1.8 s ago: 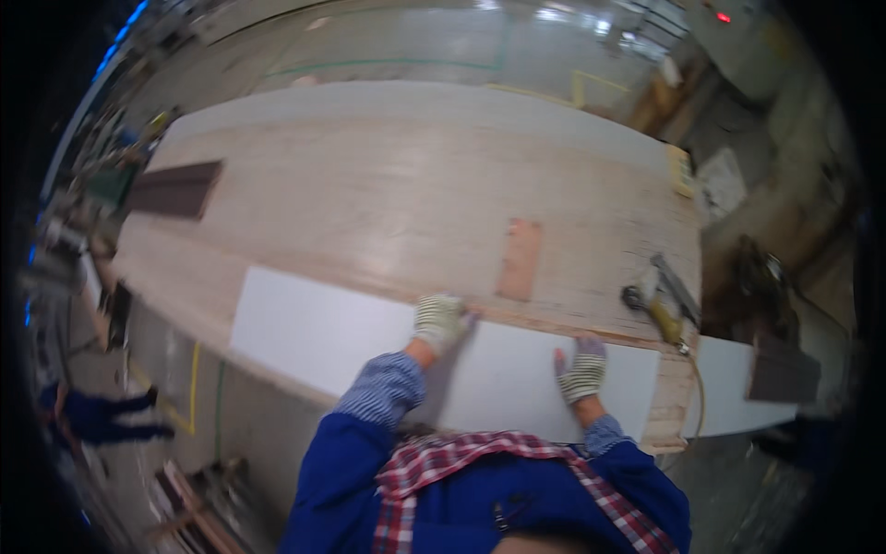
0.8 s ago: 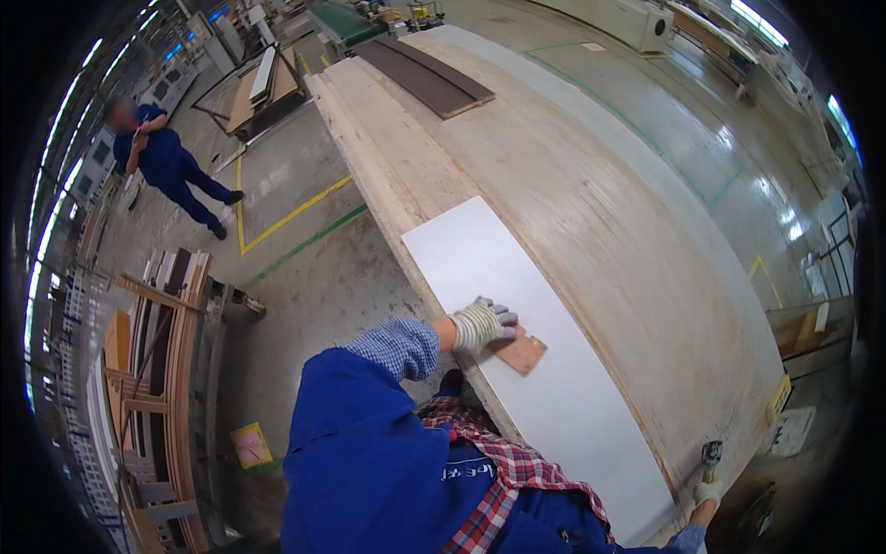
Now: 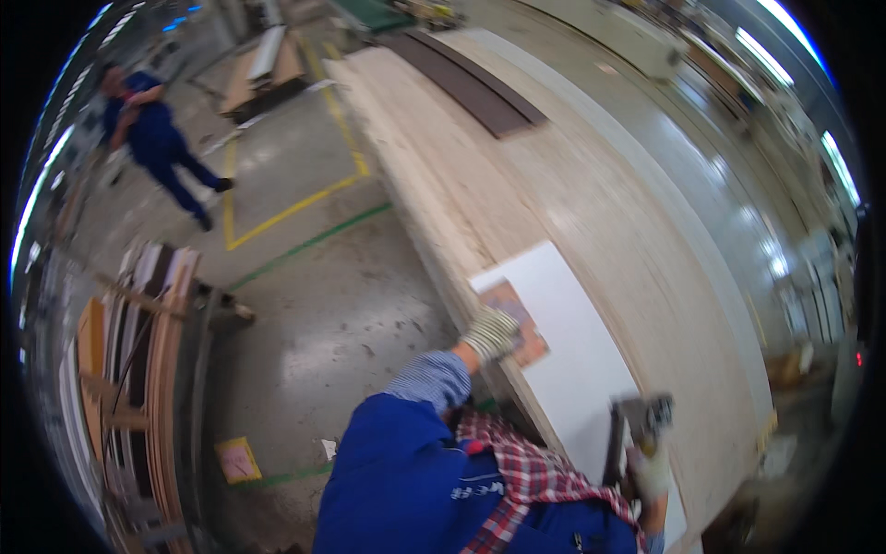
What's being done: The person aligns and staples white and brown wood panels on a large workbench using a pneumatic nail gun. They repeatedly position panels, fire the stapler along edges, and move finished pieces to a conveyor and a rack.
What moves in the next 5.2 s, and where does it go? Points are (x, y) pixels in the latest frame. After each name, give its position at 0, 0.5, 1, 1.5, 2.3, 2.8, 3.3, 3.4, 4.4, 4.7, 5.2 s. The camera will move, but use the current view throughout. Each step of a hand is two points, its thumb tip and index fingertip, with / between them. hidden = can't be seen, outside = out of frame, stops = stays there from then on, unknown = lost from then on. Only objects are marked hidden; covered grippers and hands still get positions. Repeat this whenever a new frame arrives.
white and brown wood panel: (588, 381) (588, 381) (588, 381) (588, 381) (588, 381) (588, 381) (588, 381) (588, 381) (588, 381) (588, 381) (585, 450)
small notched wooden block: (515, 323) (518, 323) (518, 321) (556, 400) (599, 499) (611, 542) outside outside (638, 485) (672, 384) (672, 384)
yellow pneumatic nail gun: (641, 429) (565, 294) (553, 299) (603, 384) (652, 507) (656, 549) outside outside (691, 498) (688, 516) (688, 516)
left hand: (518, 338)/(518, 320) (517, 328)/(510, 320) (515, 325)/(515, 309) (548, 378)/(554, 359) (596, 492)/(608, 476) (605, 537)/(616, 526) outside/(618, 552) outside (636, 504)/(626, 504) (626, 439)/(623, 425) (505, 284)/(468, 253)
right hand: (632, 450)/(636, 444) (563, 315)/(563, 313) (549, 325)/(552, 328) (595, 404)/(591, 399) (638, 518)/(640, 509) outside/(645, 551) outside outside (673, 510)/(695, 498) outside outside

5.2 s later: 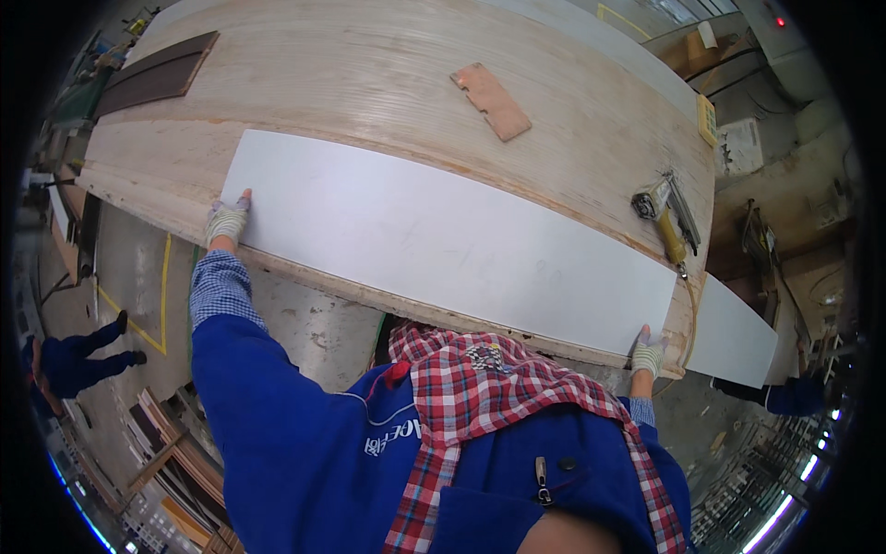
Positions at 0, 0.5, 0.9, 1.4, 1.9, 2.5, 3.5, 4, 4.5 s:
white and brown wood panel: (450, 238) (458, 239) (464, 245) (538, 274) (563, 245) (633, 259) (765, 355) (748, 359) hidden
left hand: (248, 193)/(214, 205) (280, 168)/(279, 190) (234, 196)/(218, 215) (193, 149)/(183, 169) (209, 81)/(212, 86) (394, 36)/(383, 47) (671, 259)/(657, 262) (500, 237)/(488, 231) (336, 242)/(329, 235)
right hand: (646, 327)/(665, 339) (654, 329)/(681, 347) (645, 326)/(664, 339) (702, 338)/(713, 355) (696, 338)/(679, 331) (637, 308)/(621, 291) (697, 358)/(692, 351) (713, 345)/(713, 348) (541, 189)/(556, 173)

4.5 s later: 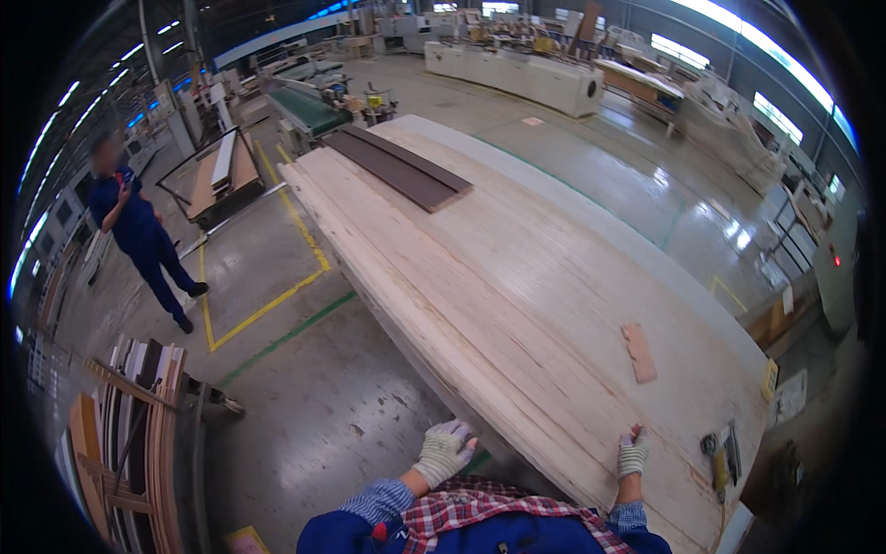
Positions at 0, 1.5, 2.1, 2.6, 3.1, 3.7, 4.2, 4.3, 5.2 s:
white and brown wood panel: (399, 166) (384, 159) (373, 153) (330, 135) (340, 157) (459, 246) (521, 348) (536, 360) (637, 411)
left hand: (476, 445)/(469, 437) (349, 236)/(344, 233) (351, 235)/(348, 232) (353, 233)/(348, 232) (357, 231)/(351, 230) (456, 210)/(437, 225) (393, 282)/(408, 289) (405, 294)/(420, 300) (546, 406)/(542, 412)
right hand: (622, 439)/(636, 427) (451, 196)/(470, 188) (435, 185)/(458, 187) (387, 187)/(401, 182) (426, 241)/(438, 229) (608, 462)/(623, 454) (618, 486)/(623, 473) (625, 496)/(631, 481) (665, 430)/(675, 425)

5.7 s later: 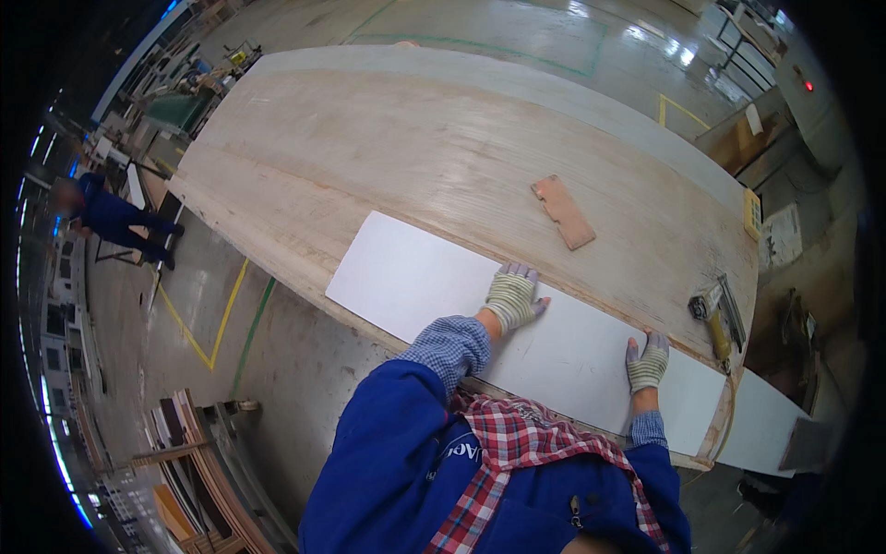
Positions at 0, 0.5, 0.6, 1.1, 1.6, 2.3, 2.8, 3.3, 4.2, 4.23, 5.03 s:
white and brown wood panel: (533, 339) (520, 344) (518, 341) (517, 334) (530, 349) (552, 356) (554, 359) (549, 338) (557, 306) (555, 311) (512, 334)
left hand: (546, 303)/(530, 275) (524, 371)/(534, 339) (513, 357)/(520, 326) (423, 295)/(417, 262) (343, 273)/(316, 269) (341, 274)/(313, 269) (341, 266)/(312, 268) (346, 201)/(323, 213) (383, 175)/(403, 182) (390, 180)/(407, 188) (389, 234)/(382, 238)
right hand: (631, 341)/(649, 331) (616, 389)/(643, 367) (617, 387)/(644, 366) (621, 390)/(647, 367) (637, 397)/(665, 382) (708, 422)/(714, 435) (700, 429)/(707, 443) (744, 450)/(748, 462) (666, 361)/(686, 367) (665, 361)/(684, 367) (582, 357)/(613, 322)

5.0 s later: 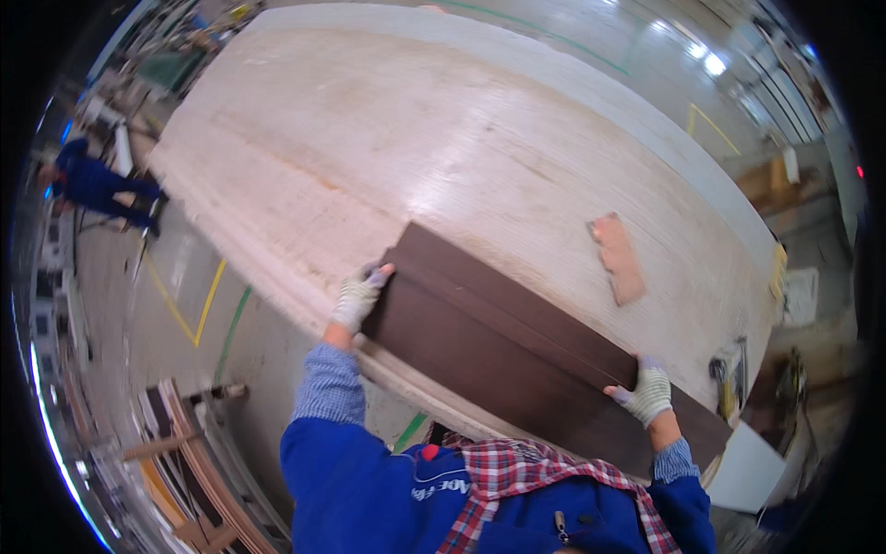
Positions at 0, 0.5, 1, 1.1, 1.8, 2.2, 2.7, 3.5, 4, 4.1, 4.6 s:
white and brown wood panel: (526, 357) (542, 386) (526, 331) stops
yellow pneumatic nail gun: (730, 377) (730, 377) (717, 366) (718, 361) (721, 376) (376, 167) (333, 188) (403, 208) (393, 211) (386, 196) (375, 185)
left hand: (389, 268)/(378, 265) (345, 271)/(343, 277) (454, 318)/(436, 301) (463, 328)/(444, 308) (509, 320)/(499, 289) (509, 319)/(501, 297) (517, 324)/(513, 295) (529, 324)/(526, 289) stops
right hand: (605, 392)/(633, 353) (686, 369)/(695, 356) (705, 386)/(708, 376) (710, 379)/(712, 375) (720, 438)/(728, 400) (485, 162)/(414, 143) (360, 235)/(374, 208) (407, 210)/(409, 199) (397, 211)/(406, 197) (391, 207)/(401, 191) (383, 202)/(387, 188)

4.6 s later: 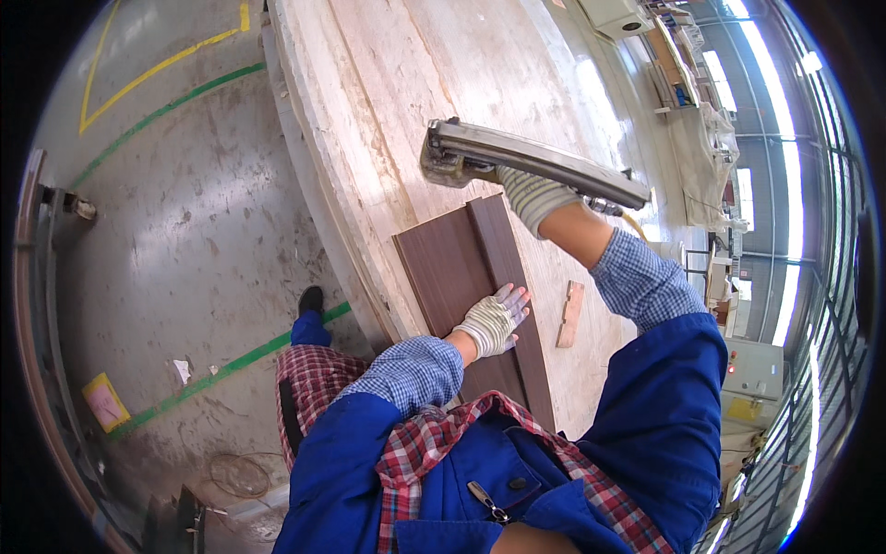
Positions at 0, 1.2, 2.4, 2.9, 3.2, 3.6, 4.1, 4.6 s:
white and brown wood panel: (491, 332) (491, 332) (491, 332) (491, 332) (491, 332) (490, 378) (494, 383) (507, 406)
yellow pneumatic nail gun: (519, 163) (531, 185) (560, 198) (591, 365) (582, 395) (589, 403) stops
right hand: (505, 178)/(506, 167) (517, 192)/(517, 182) (530, 233)/(541, 223) (564, 386)/(567, 377) (561, 407)/(567, 400) (529, 430)/(548, 408) (527, 446)/(548, 420) (532, 482)/(552, 463)

